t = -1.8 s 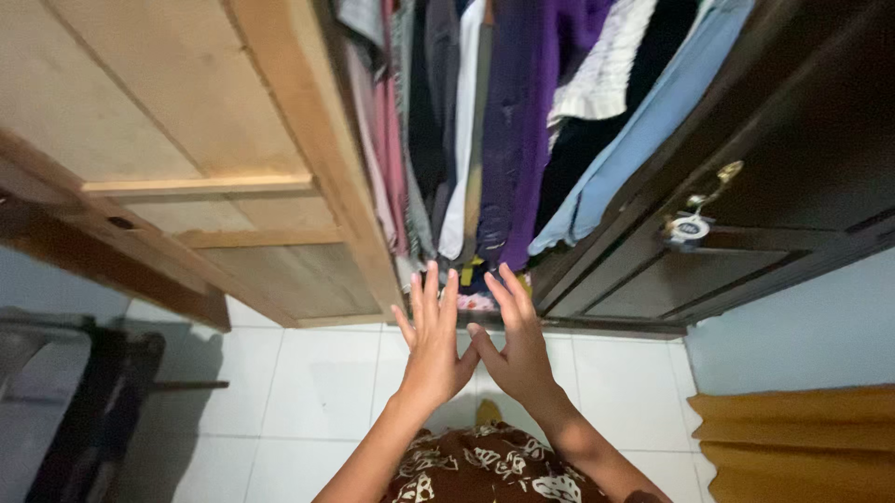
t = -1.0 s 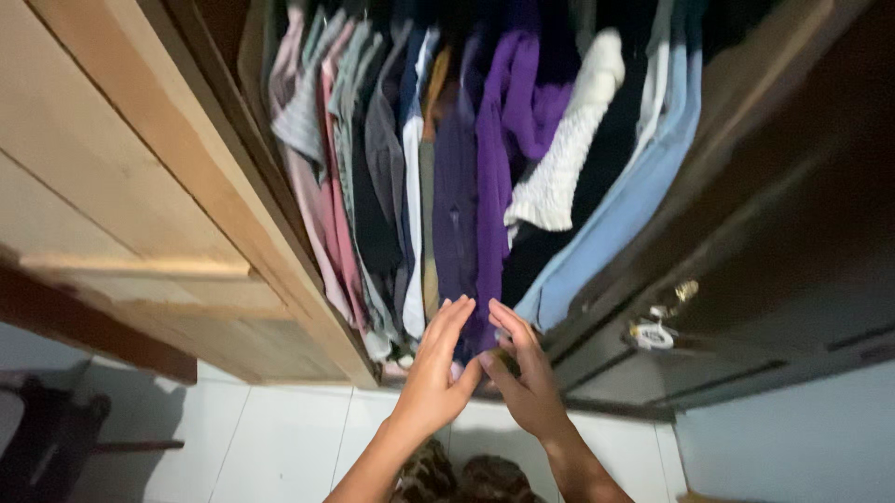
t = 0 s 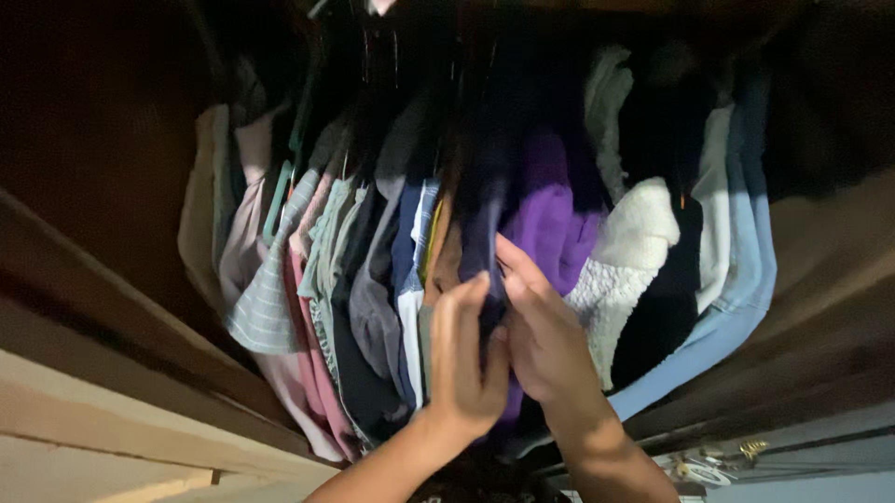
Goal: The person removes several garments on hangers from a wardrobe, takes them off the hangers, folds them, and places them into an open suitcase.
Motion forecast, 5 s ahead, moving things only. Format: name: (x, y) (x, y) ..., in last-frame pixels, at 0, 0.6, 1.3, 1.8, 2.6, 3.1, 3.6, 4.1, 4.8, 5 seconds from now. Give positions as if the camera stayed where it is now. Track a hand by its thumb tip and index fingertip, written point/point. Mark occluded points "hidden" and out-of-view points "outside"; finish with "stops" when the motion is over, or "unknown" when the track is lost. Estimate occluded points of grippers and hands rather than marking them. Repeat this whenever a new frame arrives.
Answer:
navy-purple collared shirt on blue hanger: (481, 245) (488, 221) (482, 206) (597, 232) outside outside outside outside outside outside
left hand: (496, 329)/(480, 280) (495, 260)/(480, 263) (511, 300)/(509, 285) (555, 372)/(559, 364) outside outside outside outside outside outside
right hand: (516, 272)/(486, 239) (502, 236)/(478, 221) (493, 238)/(479, 170) (561, 348)/(548, 255) outside outside outside outside outside outside

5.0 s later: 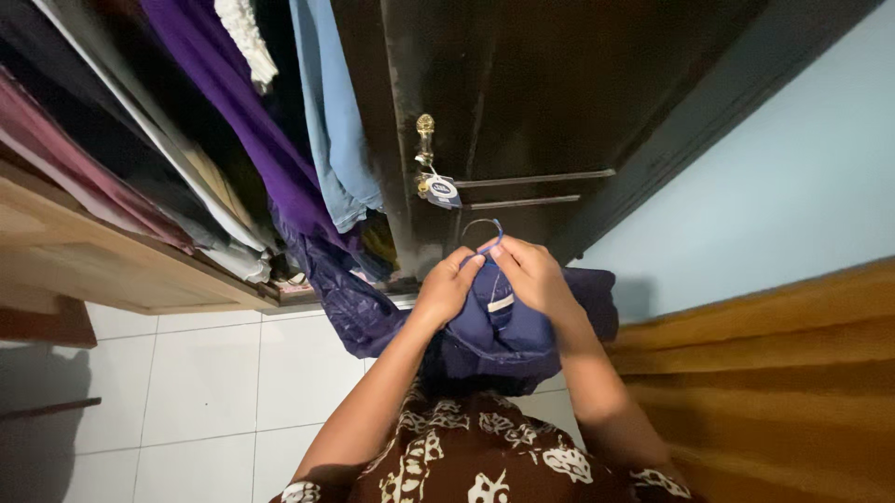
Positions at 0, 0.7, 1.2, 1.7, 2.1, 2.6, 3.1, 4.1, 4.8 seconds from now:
navy-purple collared shirt on blue hanger: (492, 328) (478, 268) (453, 273) (449, 237) (502, 220) stops
left hand: (479, 261)/(479, 264) (478, 210)/(470, 222) (442, 226)/(434, 236) (439, 232)/(409, 203) (448, 249)/(420, 208) (396, 277)/(352, 234) (304, 260)/(257, 211) (222, 41)/outside (242, 9)/outside
right hand: (495, 249)/(488, 247) (490, 196)/(486, 201) (460, 208)/(463, 211) (463, 235)/(463, 199) (450, 244)/(453, 205) (400, 267)/(399, 223) (306, 236)/(303, 190) outside outside

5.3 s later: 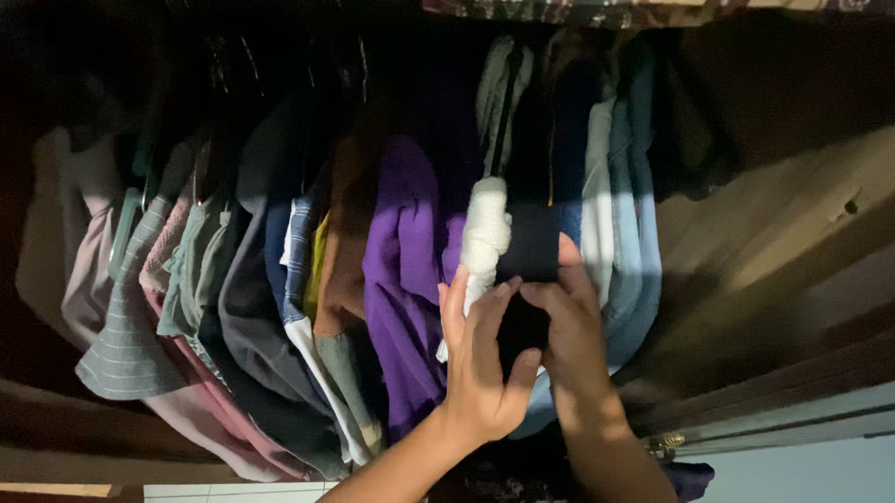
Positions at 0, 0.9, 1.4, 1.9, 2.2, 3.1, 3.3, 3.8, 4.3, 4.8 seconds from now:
black garment on orange hanger: (529, 258) (567, 267) (563, 344) (543, 394) (536, 465) outside outside outside outside outside
left hand: (535, 353)/(503, 286) (544, 363)/(519, 290) (539, 427)/(529, 331) outside/(534, 470) outside outside outside outside outside outside
right hand: (530, 284)/(527, 227) (586, 309)/(587, 228) (567, 433)/(575, 334) outside/(541, 455) outside outside outside outside outside outside

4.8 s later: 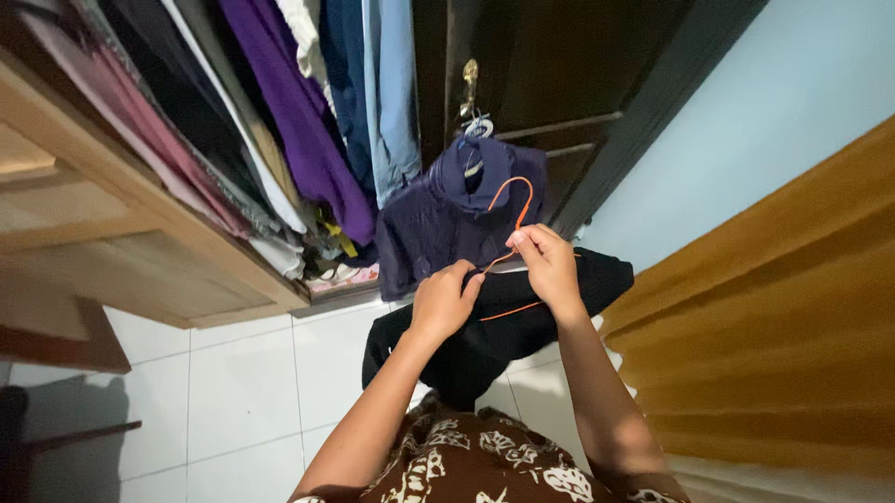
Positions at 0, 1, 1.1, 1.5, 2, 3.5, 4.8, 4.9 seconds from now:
black garment on orange hanger: (492, 319) (508, 187) (505, 185) (502, 177) (470, 134) stops
olive shirt with brown collar on wire hanger: (252, 119) (252, 119) (252, 119) (252, 119) (252, 119) (252, 119) outside outside
left hand: (481, 275)/(471, 272) (492, 153)/(483, 155) (492, 152)/(484, 153) (485, 164)/(474, 150) (491, 194)/(475, 156) (275, 151)/(236, 97) outside outside
right hand: (516, 235)/(511, 244) (513, 131)/(508, 136) (501, 135)/(498, 138) (514, 143)/(515, 119) (507, 180)/(507, 150) (281, 120)/(273, 77) outside outside

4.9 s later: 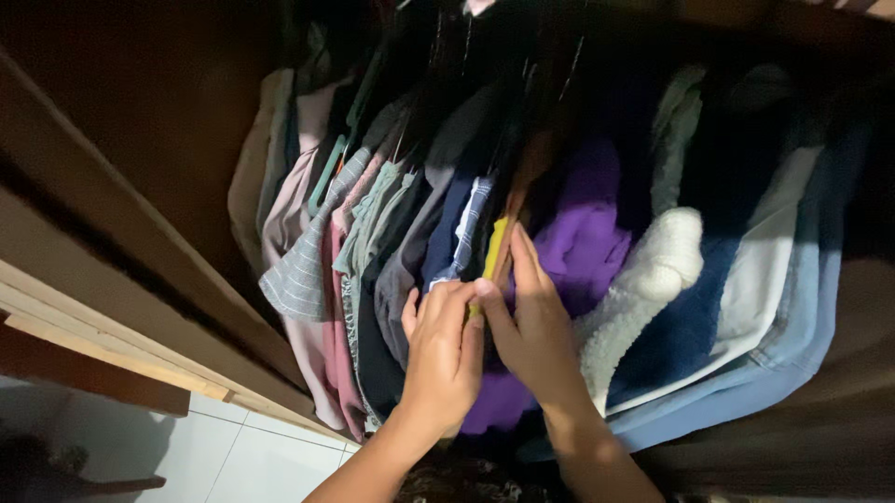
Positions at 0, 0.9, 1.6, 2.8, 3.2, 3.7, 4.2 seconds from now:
olive shirt with brown collar on wire hanger: (512, 224) (524, 254) (557, 301) (527, 413) outside outside outside
left hand: (474, 319)/(483, 284) (511, 340)/(513, 285) (535, 369)/(538, 311) (532, 474)/(535, 435) outside/(592, 480) outside outside
right hand: (484, 278)/(515, 225) (523, 282)/(525, 222) (572, 300)/(569, 250) outside/(518, 450) outside outside outside

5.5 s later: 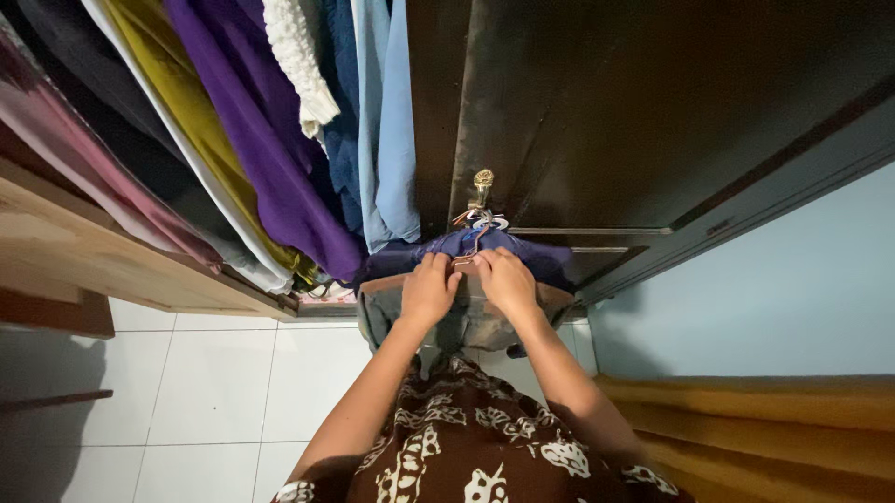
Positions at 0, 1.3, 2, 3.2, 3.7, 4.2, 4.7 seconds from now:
olive shirt with brown collar on wire hanger: (468, 300) (400, 318) (400, 318) hidden hidden hidden hidden
white and blue shirt on hanger: (175, 161) (175, 161) (175, 161) outside outside outside outside
left hand: (459, 274)/(446, 265) (346, 414)/(300, 366) (150, 329)/(100, 279) outside outside outside outside
right hand: (477, 257)/(479, 259) (352, 415)/(367, 362) (138, 324)/(150, 254) outside outside outside outside

